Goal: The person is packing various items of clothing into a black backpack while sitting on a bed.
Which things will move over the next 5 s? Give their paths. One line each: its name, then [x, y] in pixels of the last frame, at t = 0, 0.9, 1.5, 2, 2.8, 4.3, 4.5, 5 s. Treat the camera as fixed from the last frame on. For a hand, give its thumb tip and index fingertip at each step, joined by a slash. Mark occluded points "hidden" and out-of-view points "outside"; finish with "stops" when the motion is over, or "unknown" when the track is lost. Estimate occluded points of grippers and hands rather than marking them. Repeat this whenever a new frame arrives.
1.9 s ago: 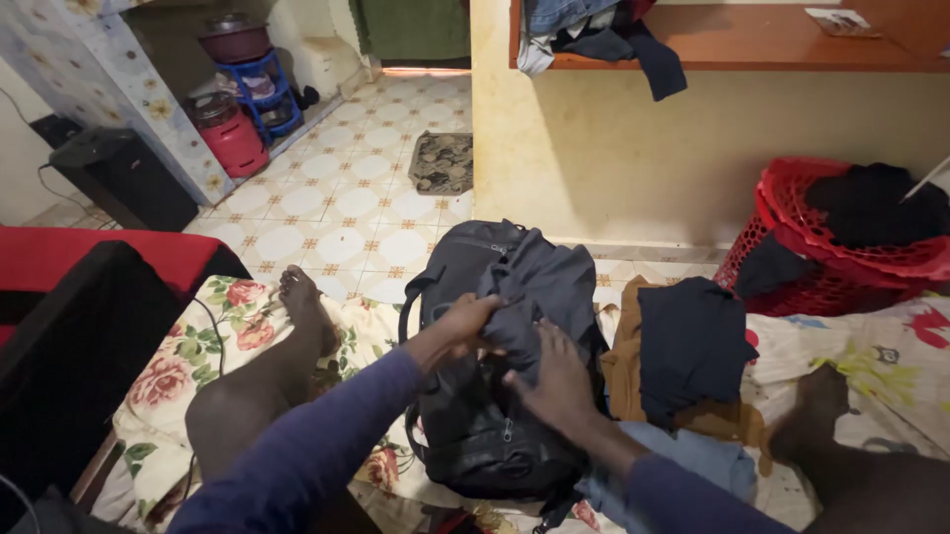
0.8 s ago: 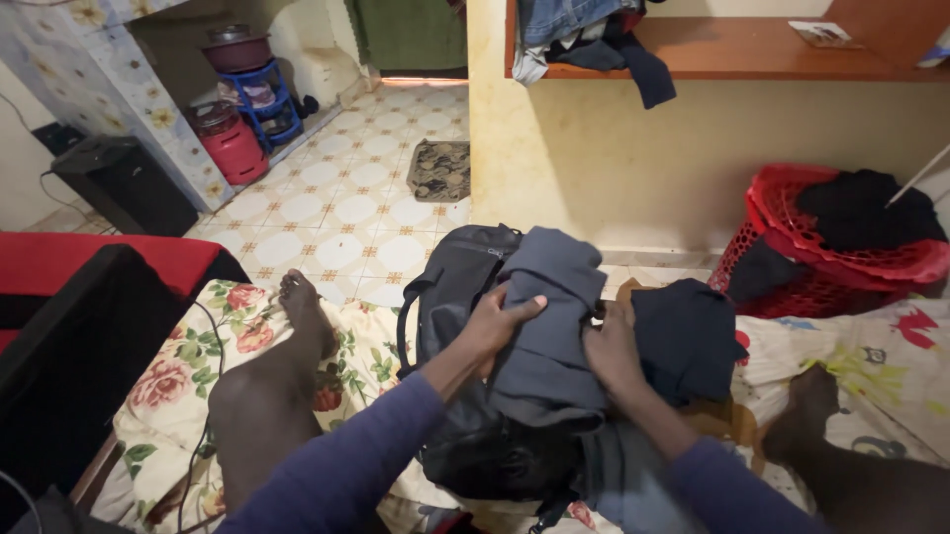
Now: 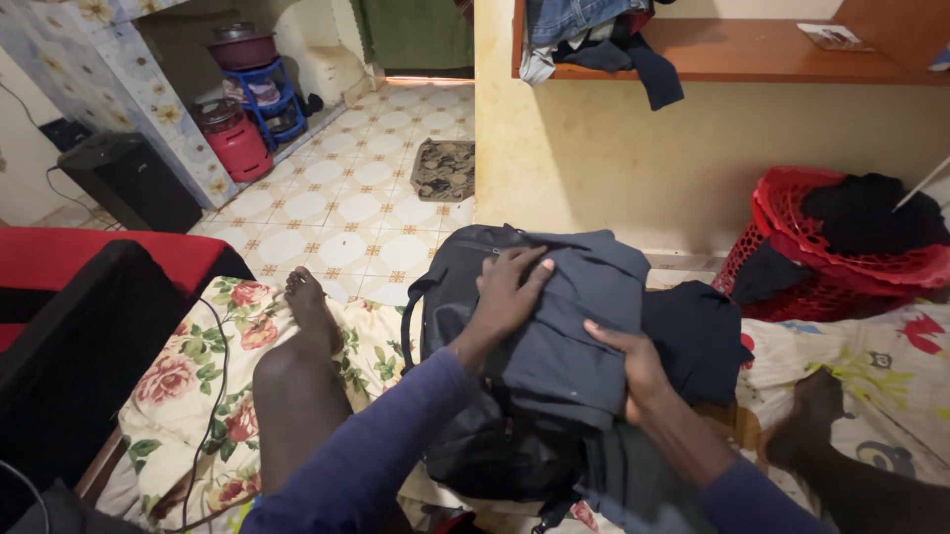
dark gray trousers: [576, 326] [650, 398] [663, 473] [661, 462] [634, 453] stops
black and white patterned shorts: hidden [528, 314] [528, 314] [528, 314] [528, 314] [526, 301] [526, 300] [558, 285]
black backpack: [482, 371] [482, 371] [482, 371] [482, 371] [482, 371] [496, 345] [496, 351] [503, 369]
left hand: [550, 268]/[542, 249] [626, 379]/[615, 367] [669, 475]/[681, 503] [713, 529]/outside [592, 413]/[595, 393] [503, 360]/[492, 344] [511, 358]/[499, 339] [538, 330]/[511, 270]
right hand: [592, 326]/[574, 319] [678, 357]/[668, 357] [642, 435]/[635, 408] [670, 457]/[681, 422] [597, 373]/[596, 352] [545, 325]/[547, 308] [544, 288]/[549, 290] [588, 224]/[565, 221]

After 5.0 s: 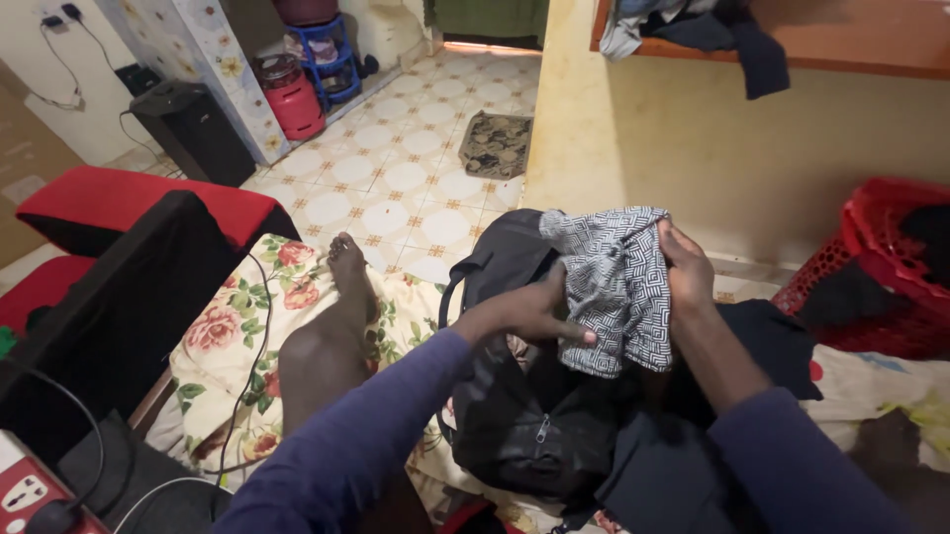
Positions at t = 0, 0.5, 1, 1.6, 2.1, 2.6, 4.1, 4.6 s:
black and white patterned shorts: [616, 289] [609, 281] [580, 254] [633, 308] [628, 336] [625, 308] [650, 313] [655, 320]
left hand: [590, 340]/[563, 266] [564, 246]/[567, 250] [545, 195]/[514, 179] [605, 311]/[592, 215] [611, 302]/[621, 278] [558, 249]/[557, 237] [592, 276]/[574, 265] [615, 306]/[629, 290]
right hand: [663, 225]/[635, 219] [691, 246]/[694, 241] [623, 306]/[628, 280] [685, 282]/[673, 252] [668, 311]/[647, 275] [724, 283]/[748, 268] [768, 226]/[787, 222] [782, 217]/[795, 208]

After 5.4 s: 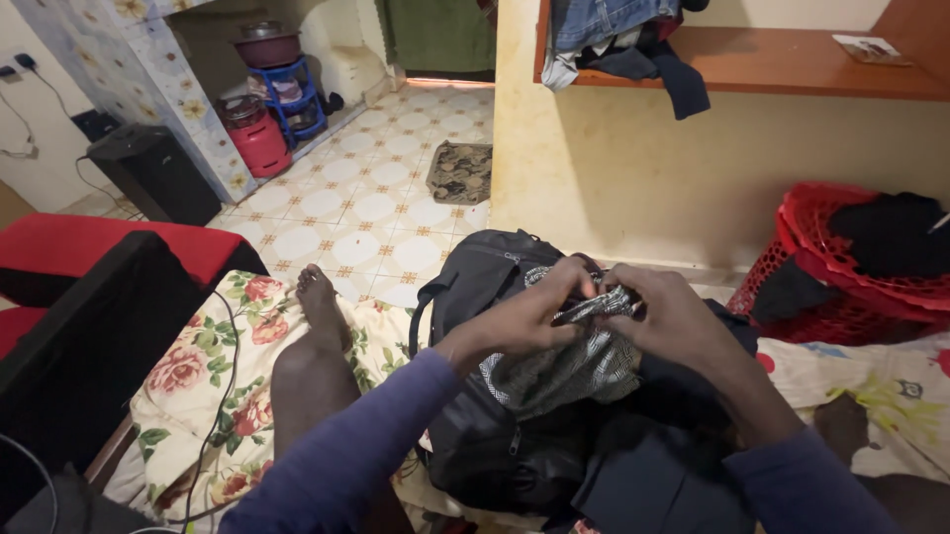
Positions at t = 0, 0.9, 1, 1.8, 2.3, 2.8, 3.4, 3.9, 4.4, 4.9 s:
black and white patterned shorts: [567, 349] [589, 256] [597, 233] [549, 325] [557, 316] [564, 343] [549, 368] [560, 381] [552, 384] [547, 381]
left hand: [576, 334]/[593, 297] [592, 198]/[592, 167] [612, 166]/[611, 123] [522, 243]/[523, 214] [593, 388]/[583, 370] [561, 343]/[564, 301] [522, 329]/[493, 318] [531, 365]/[541, 305] [533, 379]/[537, 329] [518, 348]/[497, 296]
right hand: [600, 325]/[604, 289] [712, 203]/[729, 179] [739, 163]/[786, 120] [610, 223]/[612, 205] [625, 242]/[632, 221] [624, 276]/[636, 256] [615, 394]/[591, 381] [587, 378]/[592, 330] [537, 374]/[550, 322] [563, 380]/[573, 342]

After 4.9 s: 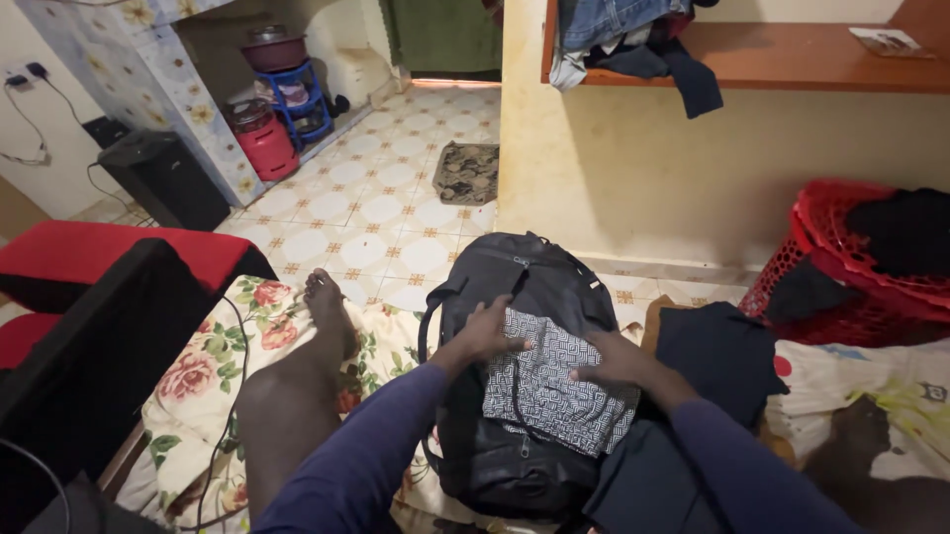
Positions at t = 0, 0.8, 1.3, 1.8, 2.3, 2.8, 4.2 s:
black and white patterned shorts: [557, 380] [730, 481] [738, 504] [729, 511] [706, 510] [674, 477] [674, 477]
left hand: [527, 346]/[505, 293] [653, 401]/[648, 378] [656, 422]/[649, 388] [679, 503]/[688, 451] [674, 505]/[681, 453] [512, 398]/[516, 383] [512, 340]/[509, 331]
right hand: [573, 379]/[583, 339] [742, 459]/[725, 435] [758, 492]/[755, 470] [716, 451]/[723, 437] [690, 487]/[694, 466] [565, 406]/[565, 382] [530, 363]/[536, 352]

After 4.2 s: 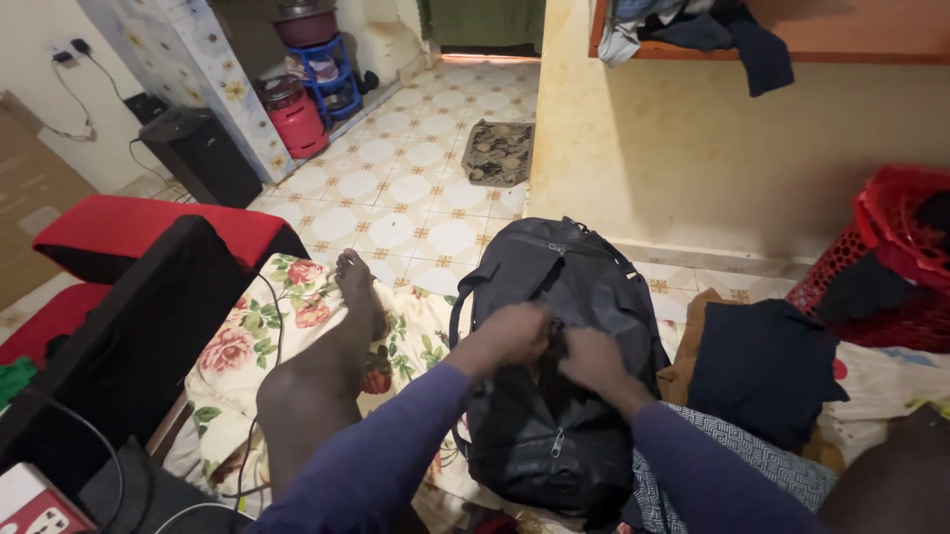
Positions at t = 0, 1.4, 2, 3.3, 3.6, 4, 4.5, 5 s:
peach garment: hidden hidden hidden [556, 366] [563, 367] [584, 353] [596, 365] [589, 332]
black backpack: [561, 371] [551, 356] [548, 363] [554, 370] [548, 371] [545, 375] [534, 395] [534, 395]
left hand: [545, 334]/[541, 325] [526, 334]/[524, 314] [541, 384]/[553, 369] [553, 391]/[539, 384] [554, 408]/[541, 386] [561, 340]/[554, 308] [608, 328]/[610, 326] [564, 286]/[555, 281]
right hand: [561, 358]/[567, 346] [651, 338]/[650, 337] [578, 412]/[583, 411] [572, 343]/[573, 343] [572, 331]/[565, 339] [586, 327]/[581, 325] [635, 300]/[611, 306] [640, 297]/[645, 318]

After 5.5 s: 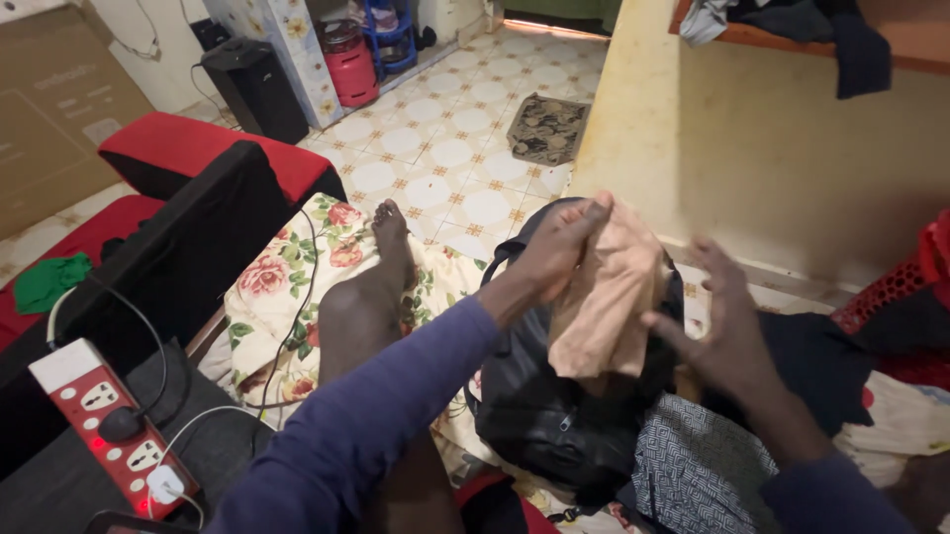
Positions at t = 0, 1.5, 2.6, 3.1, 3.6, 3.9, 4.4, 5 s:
peach garment: [609, 294] [701, 365] [657, 298] [733, 305] [755, 340] [723, 344] [710, 239] [661, 347]
left hand: [603, 199]/[619, 231] [649, 353]/[669, 310] [598, 167]/[561, 181] [616, 182]/[596, 178] [664, 244]/[684, 194] [718, 293]/[747, 261] outside [689, 287]/[670, 274]
right hand: [654, 316]/[698, 247] [766, 324]/[766, 291] [807, 300]/[797, 288] outside/[947, 258] [903, 258]/[890, 254] [806, 257]/[790, 225] [703, 288]/[697, 249] [741, 252]/[707, 257]

